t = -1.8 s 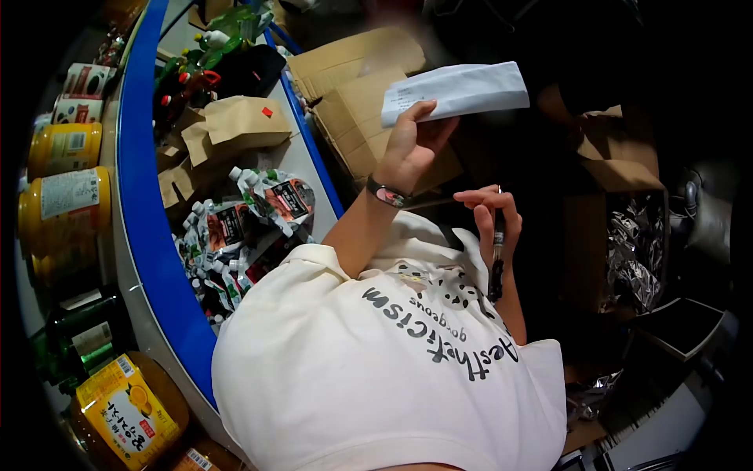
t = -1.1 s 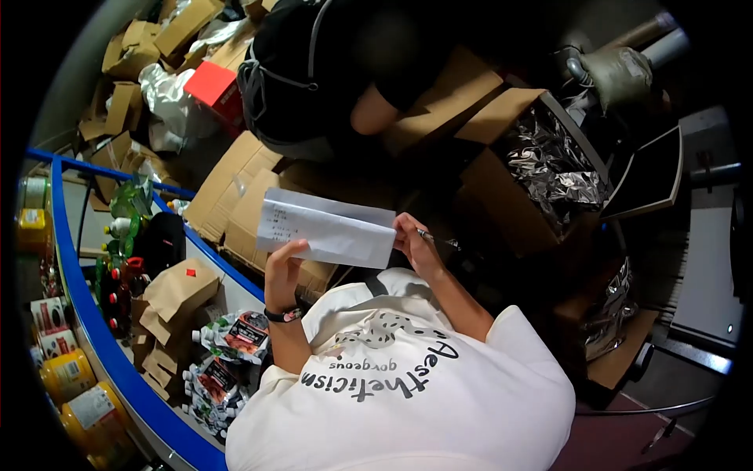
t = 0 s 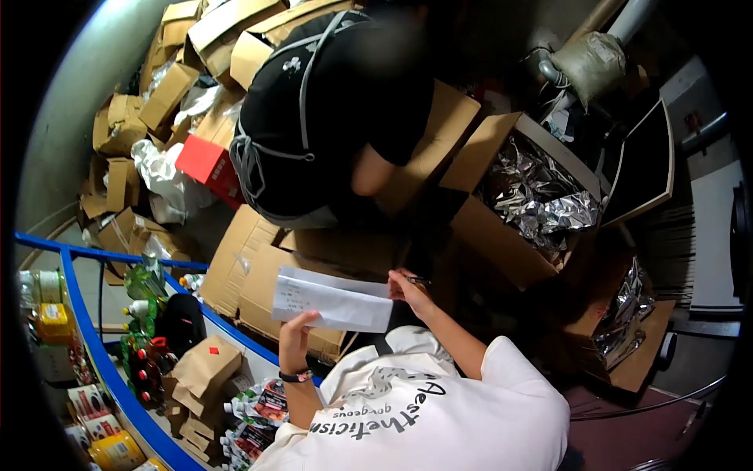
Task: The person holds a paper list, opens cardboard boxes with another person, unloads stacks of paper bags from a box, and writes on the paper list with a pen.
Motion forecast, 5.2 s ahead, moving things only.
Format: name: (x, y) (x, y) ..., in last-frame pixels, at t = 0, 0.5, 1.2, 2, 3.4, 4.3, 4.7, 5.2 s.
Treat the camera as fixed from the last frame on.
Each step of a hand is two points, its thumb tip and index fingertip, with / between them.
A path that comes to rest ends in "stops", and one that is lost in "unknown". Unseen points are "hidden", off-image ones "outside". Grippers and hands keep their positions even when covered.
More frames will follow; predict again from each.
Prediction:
folded white paper list: (333, 300) (375, 266) (392, 276) (375, 286) (395, 297) (383, 305) stops
black pen: (418, 280) (457, 259) (474, 288) (461, 288) (460, 335) (457, 340) (457, 338) hidden
left hand: (311, 314)/(309, 306) (359, 270)/(358, 263) (374, 280)/(372, 268) (356, 294)/(353, 282) (373, 300)/(370, 283) (362, 308)/(358, 291) stops
right hand: (392, 271)/(391, 281) (439, 252)/(437, 259) (460, 275)/(455, 280) (439, 279)/(437, 285) (456, 336)/(456, 336) (455, 341)/(457, 343) stops

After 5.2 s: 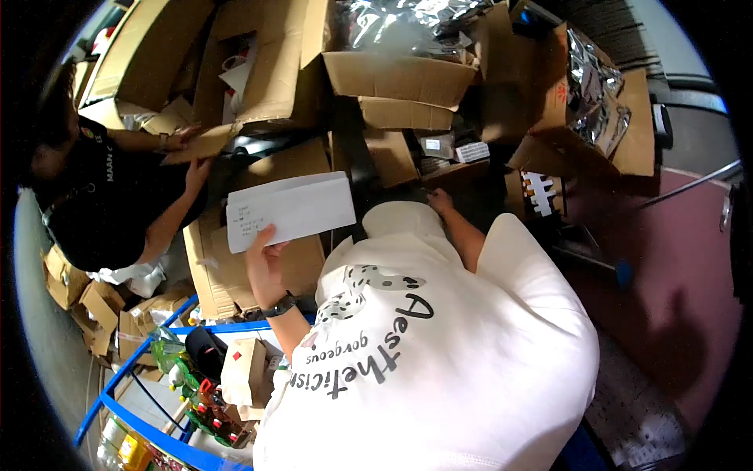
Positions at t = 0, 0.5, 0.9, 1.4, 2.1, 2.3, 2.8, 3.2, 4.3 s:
folded white paper list: (292, 211) (291, 211) (282, 210) (280, 211) (273, 212) (274, 213) (274, 216) (274, 220) (269, 222)
left hand: (270, 227)/(263, 216) (267, 229)/(267, 222) (264, 230)/(264, 221) (265, 230)/(266, 221) (261, 230)/(263, 223) (261, 232)/(264, 223) (263, 235)/(267, 227) (264, 239)/(267, 230) (261, 242)/(262, 232)
right hand: (426, 196)/(432, 196) (421, 196)/(426, 194) (424, 193)/(426, 188) (421, 187)/(424, 184) (419, 185)/(420, 179) (423, 183)/(423, 179) (418, 183)/(422, 180) (418, 186)/(424, 186) (423, 180)/(424, 175)

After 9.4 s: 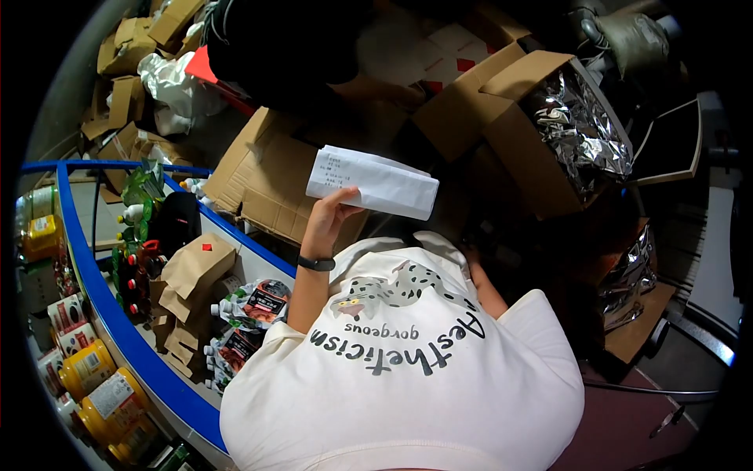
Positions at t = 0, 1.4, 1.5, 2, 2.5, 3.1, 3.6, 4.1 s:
folded white paper list: (373, 183) (372, 183) (371, 184) (371, 183) (370, 196) (457, 217) (474, 219) (476, 215)
black pen: hidden (467, 245) (467, 245) (467, 245) (474, 242) (487, 236) (498, 241) (499, 238)
cardboard box of plastic cup sleeves: (288, 183) (288, 183) (288, 183) (288, 183) (288, 183) (298, 178) (322, 180) (309, 167)
left hand: (353, 189)/(354, 182) (350, 189)/(352, 182) (351, 189)/(352, 182) (352, 189)/(352, 181) (365, 209)/(361, 202) (389, 215)/(390, 208) (337, 264)/(340, 256) (358, 243)/(359, 231)
right hand: (457, 244)/(460, 244) (459, 244)/(462, 247) (458, 244)/(462, 247) (458, 244)/(461, 245) (449, 220)/(454, 212) (460, 224)/(462, 215) (477, 227)/(479, 222) (480, 221)/(482, 218)

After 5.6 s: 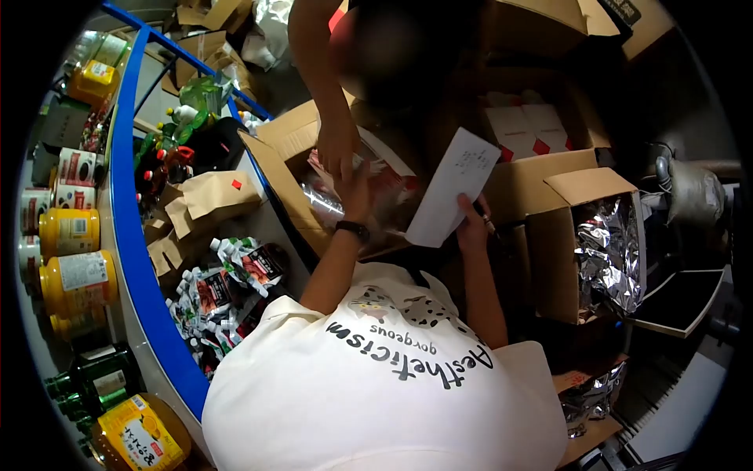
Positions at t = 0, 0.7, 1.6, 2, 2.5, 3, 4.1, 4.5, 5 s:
folded white paper list: (452, 187) (420, 210) (501, 286) (464, 275) (455, 257) (521, 289) (576, 340) (565, 320) (553, 287)
black pen: (486, 220) (473, 224) (497, 276) (507, 301) (527, 320) (544, 337) (570, 393) (573, 375) hidden
stack of white and red paper bags: (371, 183) (371, 195) (448, 230) (425, 259) (449, 253) (460, 251) (518, 310) (511, 297) (502, 275)
large brown cardboard box: (524, 141) (524, 141) (524, 141) (524, 141) (524, 141) (524, 141) (524, 141) (524, 141) (374, 115)
cardboard box of plastic cup sleeves: (329, 183) (329, 183) (329, 183) (329, 183) (329, 183) (329, 183) (347, 189) (384, 230) (384, 230)
left hand: (369, 162)/(353, 153) (393, 221)/(394, 217) (454, 295)/(459, 285) (456, 233)/(469, 218) (495, 354)/(488, 337) (472, 315)/(469, 294) (373, 250)/(368, 250) (398, 261)/(409, 246) (419, 239)/(404, 169)
right hand: (461, 196)/(464, 184) (434, 213)/(424, 192) (502, 291)/(493, 284) (480, 282)/(473, 260) (495, 286)/(486, 263) (535, 306)/(522, 285) (590, 351)/(580, 333) (580, 328)/(572, 310) (570, 291)/(559, 275)

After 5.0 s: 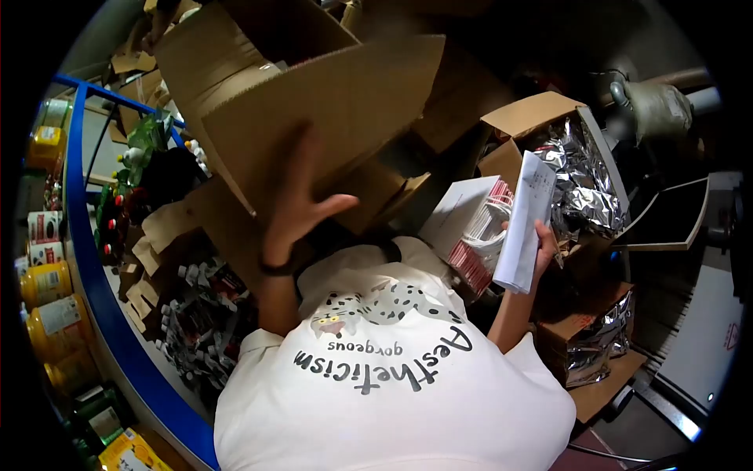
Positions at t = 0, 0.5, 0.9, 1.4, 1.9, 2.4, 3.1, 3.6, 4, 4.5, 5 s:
folded white paper list: (525, 223) (520, 220) (523, 216) (522, 220) (519, 206) (516, 197) (518, 207) stops
stack of white and red paper bags: (473, 231) (472, 238) (477, 233) (472, 226) (469, 222) (466, 207) (470, 216) (469, 218) stops
large brown cardboard box: (294, 100) (293, 110) (264, 128) (256, 133) (250, 128) (260, 120) (268, 121) (271, 117) (269, 119) (262, 126) (270, 123)
left hand: (353, 201)/(319, 134) (279, 174)/(265, 168) (191, 222)/(182, 218) (211, 175)/(206, 189) (212, 169)/(202, 185) (218, 166)/(196, 164) (220, 168)/(204, 159) stops
right hand: (544, 221)/(527, 208) (536, 219)/(520, 207) (537, 215)/(526, 204) (537, 220)/(522, 211) (536, 204)/(519, 194) (535, 196)/(517, 186) (533, 206)/(520, 197) unknown

